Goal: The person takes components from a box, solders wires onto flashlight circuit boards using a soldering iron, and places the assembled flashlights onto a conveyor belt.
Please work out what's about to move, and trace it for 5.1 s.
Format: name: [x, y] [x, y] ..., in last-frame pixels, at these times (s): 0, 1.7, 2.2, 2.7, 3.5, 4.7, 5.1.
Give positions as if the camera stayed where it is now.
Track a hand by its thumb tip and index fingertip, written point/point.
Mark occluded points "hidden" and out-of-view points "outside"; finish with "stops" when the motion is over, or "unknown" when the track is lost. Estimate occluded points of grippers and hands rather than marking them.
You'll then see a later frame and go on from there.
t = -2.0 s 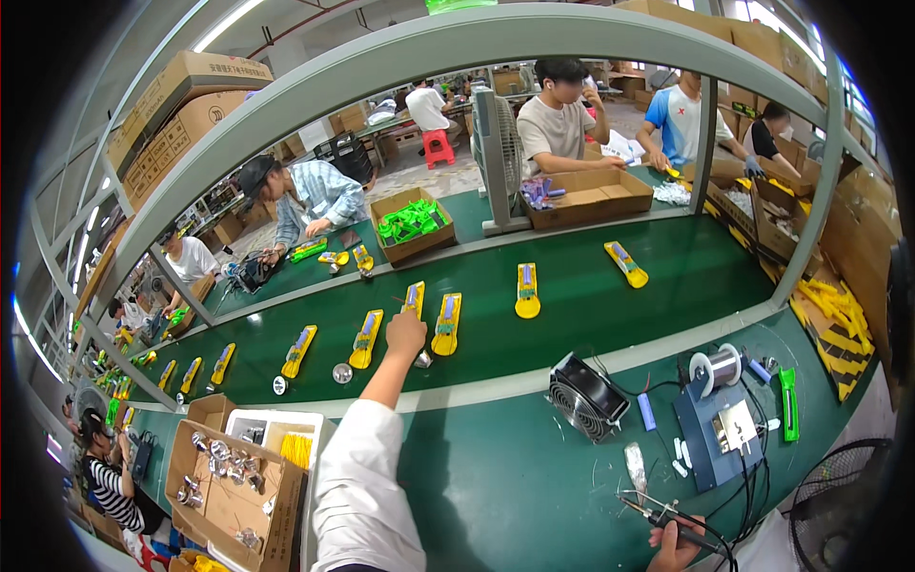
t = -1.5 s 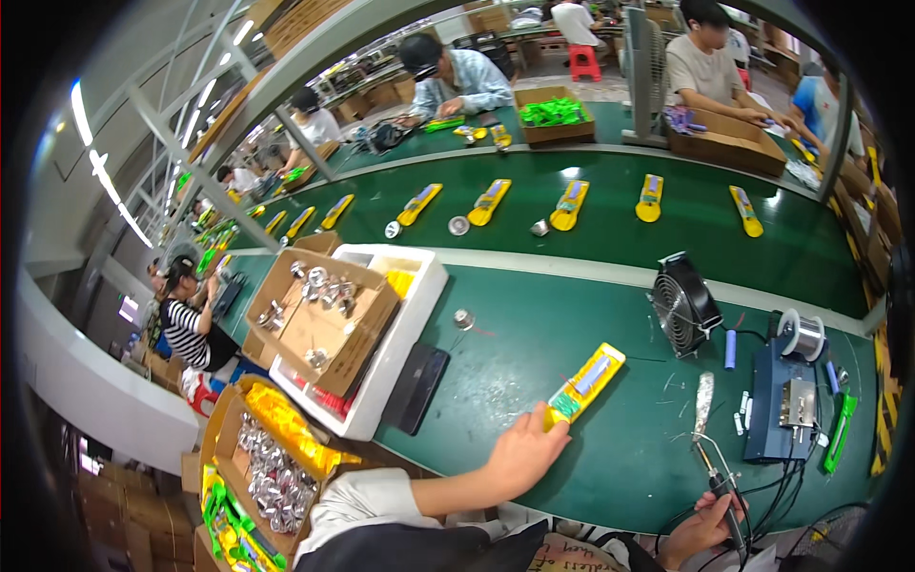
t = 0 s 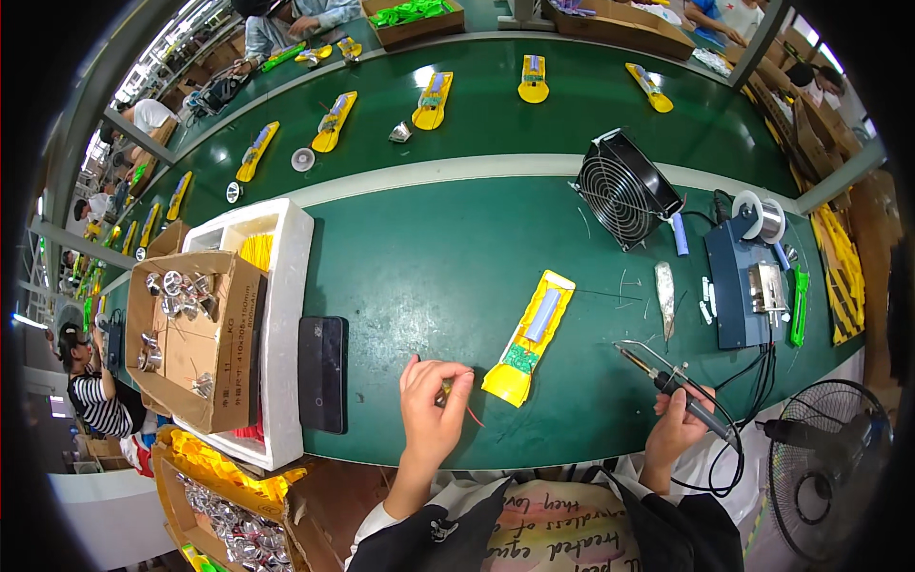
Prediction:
soldering iron: [681, 393] [613, 402] [616, 404] [651, 407] [666, 404] [643, 410] [625, 411]
silver reflector with wires: [445, 392] hidden [491, 401] [492, 400] [486, 406] [490, 412] [492, 411]
right hand: [679, 390]/[686, 386] [610, 401]/[619, 391] [608, 403]/[624, 395] [652, 405]/[661, 397] [662, 398]/[669, 394] [646, 411]/[658, 400] [623, 412]/[636, 398]

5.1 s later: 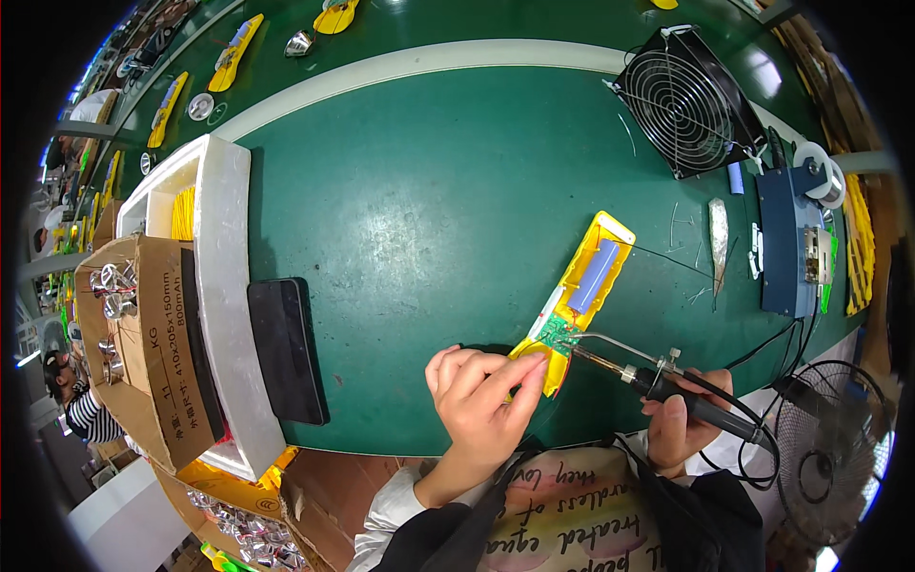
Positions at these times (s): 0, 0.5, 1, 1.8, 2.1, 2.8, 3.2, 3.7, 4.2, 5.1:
soldering iron: [672, 395] [671, 392] [672, 392] [674, 402] [685, 406] [700, 412] [731, 393] [733, 364] [730, 335] [743, 332]
yellow flashlight body: [578, 302] [578, 302] [578, 302] [578, 302] [578, 302] [578, 302] [592, 296] outside outside outside
yellow flashlight body: outside outside outside outside outside outside outside outside outside [530, 234]
silver reflector with wires: [509, 396] [511, 391] [511, 392] [517, 393] [517, 397] [510, 401] [439, 282] [349, 128] [299, 39] [299, 39]
left hand: [534, 367]/[534, 357] [535, 366]/[534, 356] [533, 366]/[534, 358] [532, 363]/[531, 359] [531, 361]/[530, 356] [517, 352]/[508, 344] [560, 342]/[533, 287] [371, 38]/[346, 32] outside [501, 277]/[442, 243]
right hand: [672, 399]/[684, 376] [672, 394]/[683, 376] [669, 390]/[685, 379] [675, 406]/[689, 390] [687, 410]/[697, 393] [705, 416]/[714, 403] [735, 396]/[739, 386] [740, 363]/[742, 355] [748, 346]/[740, 340] [765, 352]/[762, 338]

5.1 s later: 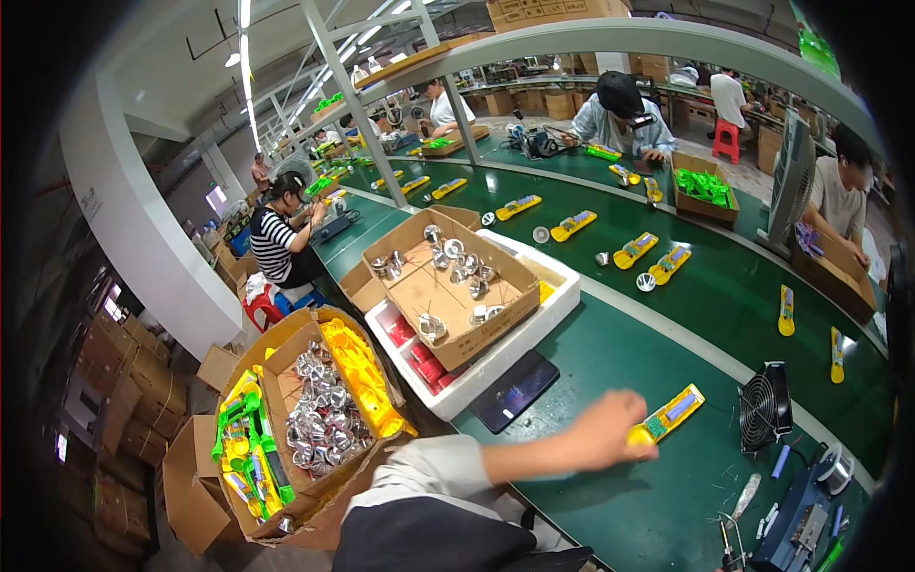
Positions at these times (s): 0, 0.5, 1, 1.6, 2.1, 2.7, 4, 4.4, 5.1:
soldering iron: [729, 555] [721, 547] [717, 552] [712, 568] outside outside [722, 527] [722, 521] [690, 484]
bunch of silver reflectors: [485, 313] [490, 276] [487, 282] [595, 328] [583, 356] stops
silver reflector with wires: hidden hidden hidden hidden hidden [569, 354] [599, 438] stops
left hand: [642, 431]/[633, 403] [502, 299]/[487, 266] [490, 295]/[490, 272] [586, 344]/[599, 315] [561, 371]/[569, 336] [577, 359]/[578, 354] [619, 435]/[615, 432] [618, 447]/[617, 442] [625, 451]/[623, 444]
right hand: [737, 569]/[740, 569] [731, 568]/[722, 571] [725, 563]/[715, 567] outside outside outside [723, 520]/[729, 522] [724, 516]/[730, 517] [688, 481]/[699, 484]

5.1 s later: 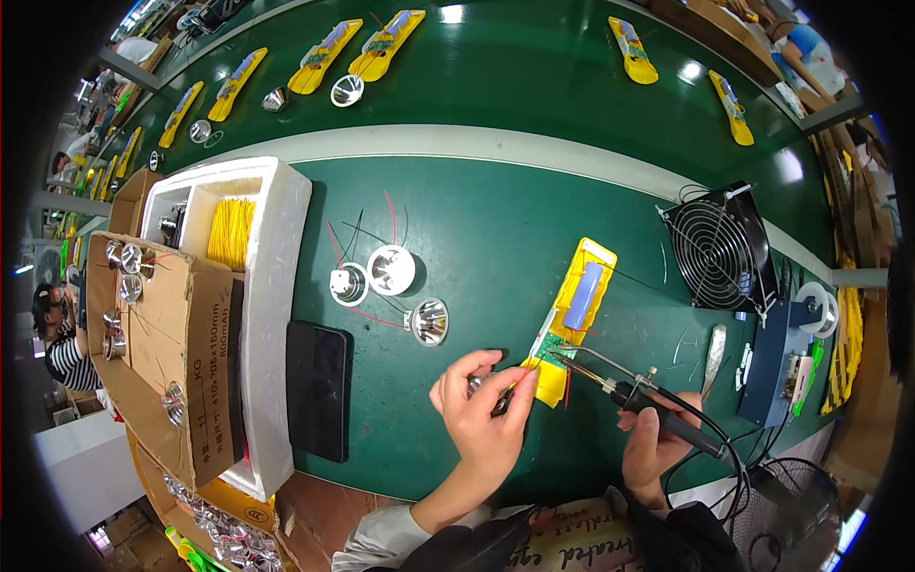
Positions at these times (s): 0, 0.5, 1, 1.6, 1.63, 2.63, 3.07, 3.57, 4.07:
soldering iron: [648, 406] [648, 407] [648, 408] [667, 416] [668, 416] [690, 405] [678, 417] [659, 406] [657, 407]

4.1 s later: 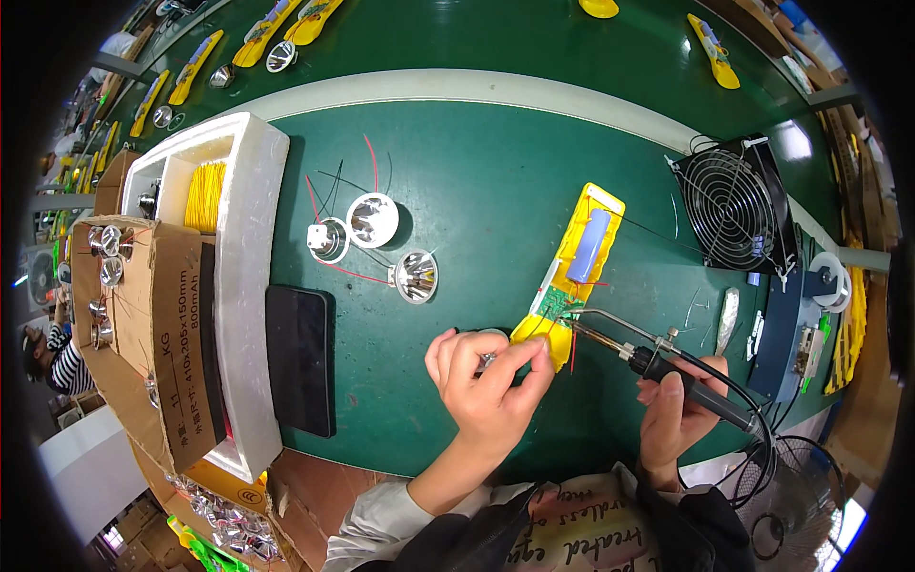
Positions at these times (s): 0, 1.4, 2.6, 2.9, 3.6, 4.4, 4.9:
soldering iron: [671, 375] [703, 407] [734, 401] [748, 416] [738, 410] [738, 416] [721, 403]
yellow flashlight body: [573, 273] [573, 273] outside outside stops
yellow flashlight body: [598, 6] [598, 6] [598, 6] outside [625, 291] [618, 297] [618, 297]
silver reflector with wires: [489, 365] [491, 343] outside outside stops
silver reflector with wires: [415, 275] [415, 275] [415, 275] [415, 275] [415, 275] [488, 338] [513, 364]
left hand: [535, 350]/[532, 347] [531, 336]/[530, 330] outside outside [573, 335]/[558, 314] [464, 284]/[459, 272] [528, 317]/[524, 314]
right hand: [667, 378]/[681, 364] [703, 410]/[715, 394] [734, 393]/[737, 389] [752, 409]/[744, 405] [744, 407]/[743, 399] [743, 412]/[744, 407] [721, 395]/[725, 395]

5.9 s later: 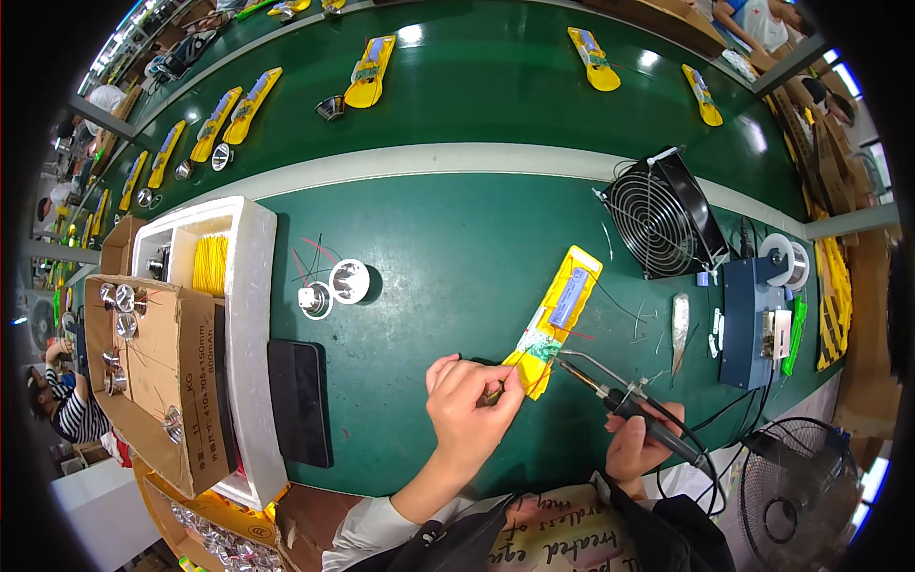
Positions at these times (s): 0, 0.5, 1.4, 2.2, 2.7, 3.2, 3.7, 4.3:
soldering iron: [640, 415] [628, 403] [629, 407] [653, 420] [631, 405] stops
right hand: [638, 416]/[649, 403] [621, 402]/[634, 392] [625, 407]/[633, 393] [648, 418]/[659, 407] [619, 404]/[636, 391] stops

